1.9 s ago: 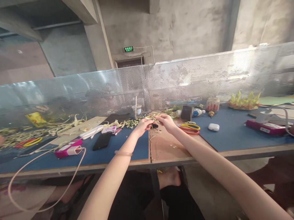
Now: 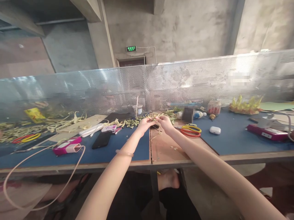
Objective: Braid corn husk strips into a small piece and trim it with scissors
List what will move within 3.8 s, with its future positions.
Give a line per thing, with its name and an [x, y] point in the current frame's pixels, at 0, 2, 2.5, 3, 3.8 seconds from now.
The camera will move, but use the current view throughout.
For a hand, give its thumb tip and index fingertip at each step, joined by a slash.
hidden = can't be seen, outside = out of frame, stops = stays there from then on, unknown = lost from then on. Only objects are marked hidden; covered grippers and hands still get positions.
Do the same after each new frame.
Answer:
small braided corn husk piece: [154, 119] [150, 119] [151, 120] [152, 119] [147, 120]
left hand: [157, 121]/[157, 120] [147, 119]/[149, 120] [149, 121]/[151, 122] [146, 117]/[148, 118] [145, 118]/[147, 119]
right hand: [156, 117]/[155, 118] [151, 120]/[153, 120] [151, 122]/[153, 121] [157, 122]/[158, 122] [172, 121]/[173, 119]

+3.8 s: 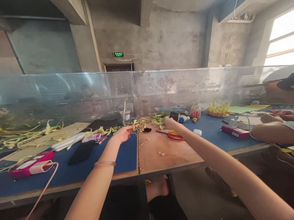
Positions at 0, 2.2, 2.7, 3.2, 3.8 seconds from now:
red and yellow handled scissors: [172, 134] hidden [148, 136] [150, 134] [151, 134]
left hand: [132, 125]/[135, 126] [130, 124]/[128, 124] [134, 127]/[133, 126] [133, 123]/[136, 123] [133, 123]/[136, 122]

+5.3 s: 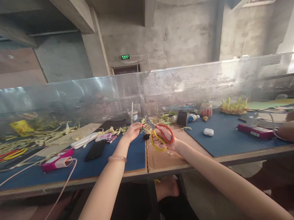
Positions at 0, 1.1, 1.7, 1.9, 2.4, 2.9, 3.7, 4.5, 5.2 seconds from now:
red and yellow handled scissors: [158, 134] [158, 134] [164, 126] [173, 128] [181, 134] stops
small braided corn husk piece: [144, 125] [146, 126] [143, 126] [139, 120] [149, 122] [148, 124] stops
left hand: [139, 122]/[142, 121] [142, 123]/[144, 123] [140, 121]/[142, 120] [138, 119]/[139, 121] [146, 121]/[148, 120] [146, 123]/[147, 122] [148, 125]/[150, 126] stops
right hand: [155, 129]/[150, 132] [155, 126]/[156, 136] [160, 123]/[159, 130] [167, 122]/[167, 123] [152, 123]/[157, 126] [150, 122]/[151, 123] [149, 125]/[151, 127] [149, 127]/[150, 128] [150, 124]/[151, 125]

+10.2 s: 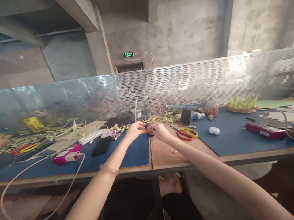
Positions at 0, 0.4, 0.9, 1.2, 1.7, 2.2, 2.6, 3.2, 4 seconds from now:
small braided corn husk piece: [147, 127] [143, 130] [144, 131] [144, 130] [143, 134] [142, 148] [143, 149] stops
left hand: [148, 131]/[145, 126] [144, 135]/[142, 131] [144, 133]/[143, 131] [142, 128]/[143, 130] [143, 138]/[141, 134] [142, 151]/[141, 146] [142, 152]/[144, 144] [144, 148]/[140, 143] [145, 149]/[141, 148]
right hand: [148, 129]/[148, 130] [142, 130]/[145, 132] [143, 130]/[145, 131] [143, 130]/[145, 130] [143, 135]/[144, 136] [145, 155]/[143, 159] [145, 155]/[149, 162] [146, 156]/[148, 160] [147, 144]/[146, 146]

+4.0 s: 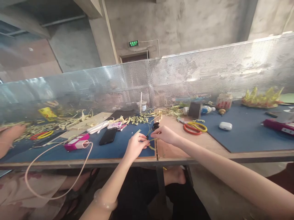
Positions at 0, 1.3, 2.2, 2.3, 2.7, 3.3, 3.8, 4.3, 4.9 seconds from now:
left hand: [150, 141]/[146, 139] [149, 141]/[149, 141] [148, 141]/[148, 141] [148, 141]/[149, 142] [148, 141]/[148, 141] [148, 140]/[148, 141] [148, 140]/[148, 141] [144, 137]/[144, 138] [147, 140]/[147, 141]
right hand: [152, 136]/[150, 138] [151, 136]/[150, 139] [151, 141]/[150, 141] [151, 142]/[150, 142] [150, 142]/[151, 144] [148, 143]/[149, 144] [148, 143]/[149, 144] [148, 142]/[147, 141] [148, 143]/[148, 144]

